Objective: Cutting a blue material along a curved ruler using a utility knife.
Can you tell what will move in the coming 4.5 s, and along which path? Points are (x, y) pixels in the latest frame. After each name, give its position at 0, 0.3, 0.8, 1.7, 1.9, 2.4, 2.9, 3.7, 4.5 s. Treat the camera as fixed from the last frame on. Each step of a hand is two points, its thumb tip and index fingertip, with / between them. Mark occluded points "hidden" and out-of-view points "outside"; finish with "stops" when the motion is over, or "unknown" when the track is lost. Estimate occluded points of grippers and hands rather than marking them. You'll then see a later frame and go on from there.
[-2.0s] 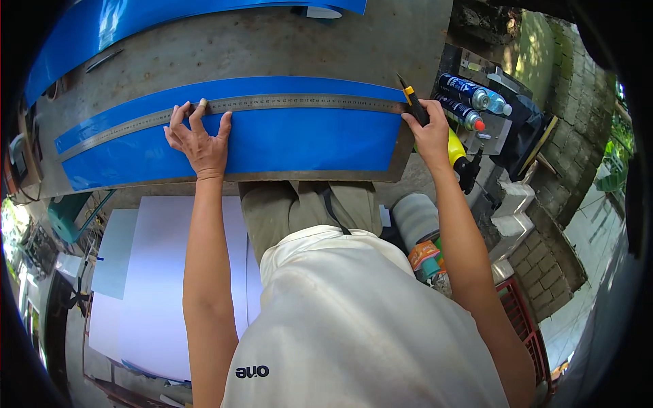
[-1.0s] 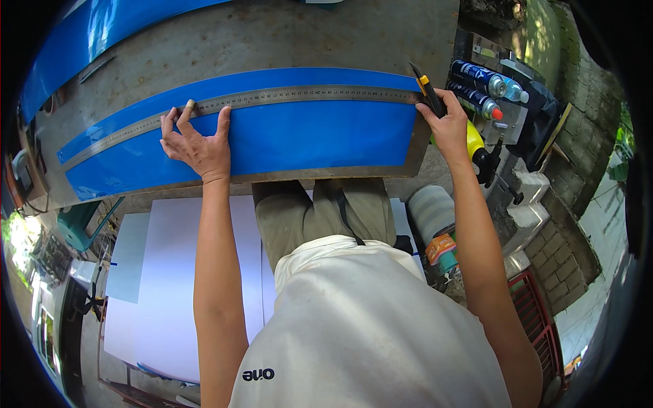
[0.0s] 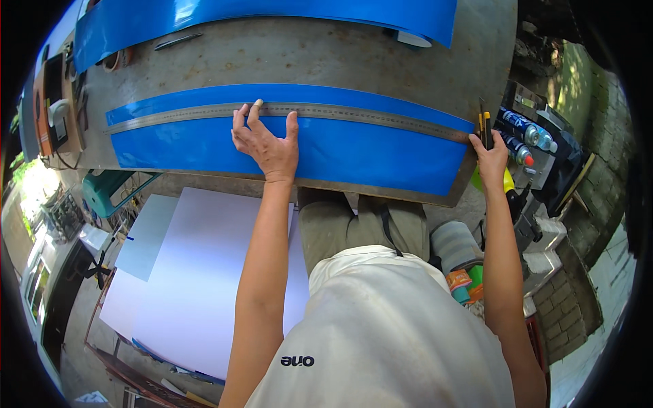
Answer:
long steel ruler: (301, 109) (280, 109) (274, 109) (285, 109) (270, 109) (274, 109) (273, 108) (304, 113) (323, 112)
black and yellow utility knife: (486, 128) (492, 132) (499, 133) (499, 134) (498, 134) (498, 135) (497, 134) (486, 135) (477, 138)
left hand: (298, 113)/(259, 101) (228, 115)/(191, 113) (233, 113)/(202, 105) unknown
right hand: (471, 135)/(480, 137) (478, 136)/(486, 138) (484, 138)/(491, 139) (486, 139)/(493, 141) (485, 139)/(492, 141) (484, 138)/(491, 140) (483, 137)/(490, 140) (469, 141)/(476, 136) (463, 144)/(474, 136)

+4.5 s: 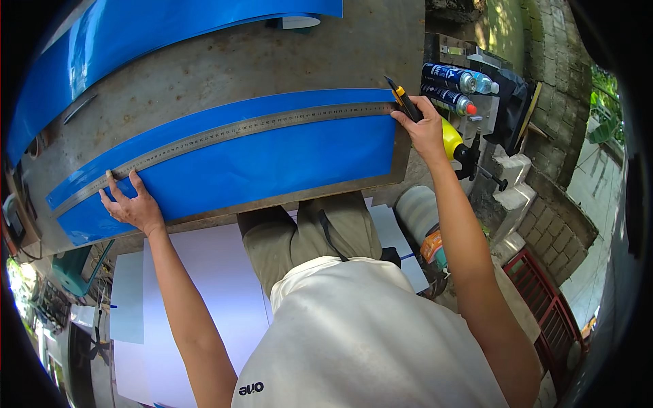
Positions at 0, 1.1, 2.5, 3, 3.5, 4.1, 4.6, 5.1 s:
long steel ruler: (235, 130) (193, 138) (203, 136) (182, 142) (129, 165) (96, 180) stops
black and yellow utility knife: (405, 103) (423, 101) (422, 101) (422, 100) (335, 59) (69, 195) stops
left hand: (133, 171)/(108, 170) (149, 158)/(118, 162) unknown
right hand: (392, 113)/(401, 102) (412, 108)/(418, 101) (411, 109)/(417, 100) (411, 109)/(416, 98) (323, 82)/(324, 55) (81, 192)/(63, 190) stops

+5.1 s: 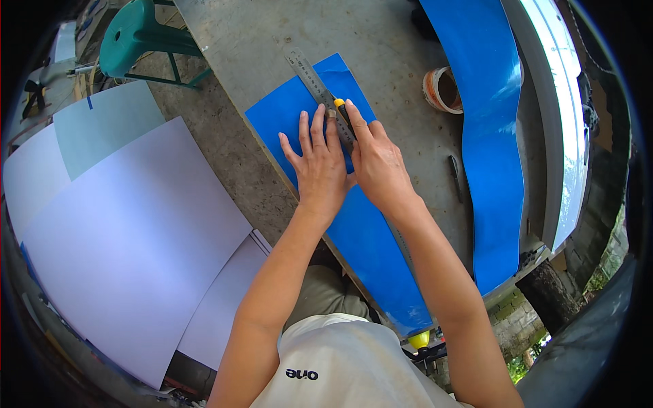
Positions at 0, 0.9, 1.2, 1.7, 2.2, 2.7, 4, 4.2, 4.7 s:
long steel ruler: (365, 171) (371, 187) (373, 186) (374, 190) (378, 192) (383, 203) (397, 232) (390, 229) (396, 238)
black and yellow utility knife: (344, 112) (345, 108) (344, 107) (343, 107) (366, 146) (388, 190) (416, 255) (413, 255) (428, 289)
left hand: (350, 165)/(330, 114) (348, 162)/(328, 112) (351, 162)/(331, 111) (352, 163)/(332, 112) (359, 161)/(330, 109) (357, 155)/(324, 109) (406, 264)/(399, 239) (405, 269)/(402, 244) (406, 267)/(397, 241)
right hand: (360, 151)/(353, 105) (358, 142)/(353, 99) (360, 141)/(354, 99) (360, 144)/(353, 100) (382, 183)/(375, 142) (398, 223)/(396, 186) (419, 275)/(422, 252) (417, 274)/(418, 252) (432, 305)/(433, 287)

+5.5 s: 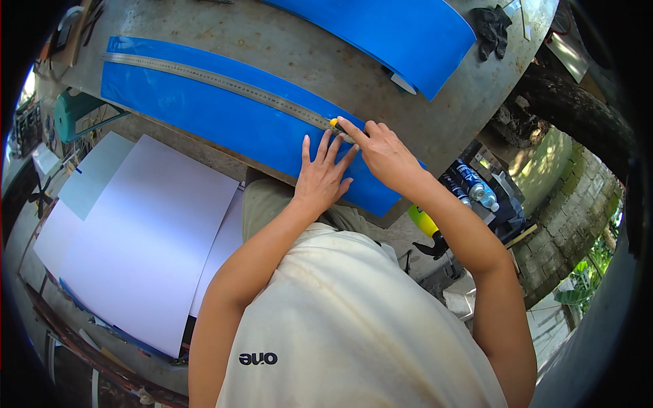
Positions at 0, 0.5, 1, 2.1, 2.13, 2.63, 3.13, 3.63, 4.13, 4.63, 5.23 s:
long steel ruler: (263, 97) (268, 101) (277, 105) (284, 109) (284, 109) (284, 105) (273, 101) (260, 110) (249, 137) (271, 153) (280, 160)
black and yellow utility knife: (341, 128) (368, 142) (408, 167) (427, 181) (426, 181) (429, 173) (422, 171) (422, 194) (405, 200) (406, 206) (397, 208)
left hand: (349, 181)/(356, 147) (345, 183)/(355, 147) (342, 185)/(353, 146) (339, 185)/(350, 145) (339, 185)/(349, 144) (300, 134)/(301, 111) (267, 104)/(268, 87) (262, 107)/(259, 105) (251, 135)/(250, 133) (255, 153)/(245, 135) (254, 150)/(239, 134)
right hand: (368, 149)/(343, 118) (395, 164)/(372, 136) (429, 187)/(409, 159) (445, 200)/(429, 173) (445, 199)/(429, 173) (420, 184)/(429, 173) (412, 182)/(423, 176) (403, 197)/(409, 196) (389, 205)/(394, 204) (391, 211)/(396, 209) (381, 213)/(392, 208)

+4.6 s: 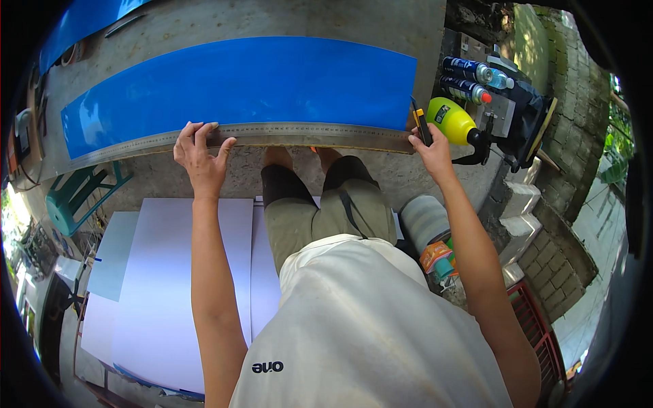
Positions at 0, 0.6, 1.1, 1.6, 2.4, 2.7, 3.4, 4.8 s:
long steel ruler: (250, 131) (261, 131) (257, 130) (250, 130) (222, 131) (211, 132) (208, 132) (204, 133)
left hand: (234, 138)/(214, 125) (231, 136)/(208, 127) (233, 135)/(210, 127) (238, 135)/(214, 126) (186, 146)/(157, 148) (149, 150)/(125, 146) (144, 149)/(134, 138) (123, 145)/(119, 157)

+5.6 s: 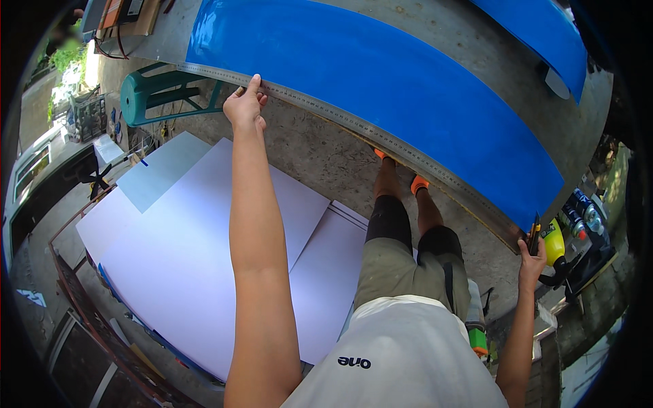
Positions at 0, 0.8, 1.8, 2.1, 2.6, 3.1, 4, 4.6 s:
long steel ruler: (364, 128) (360, 127) (363, 131) (364, 131) (362, 130) (363, 130) (375, 135) (416, 159)
left hand: (258, 75)/(255, 82) (250, 80)/(250, 85) (247, 83)/(248, 85) (248, 83)/(248, 86) (248, 82)/(247, 86) (247, 81)/(246, 85) (327, 105)/(277, 87) (306, 101)/(261, 85)

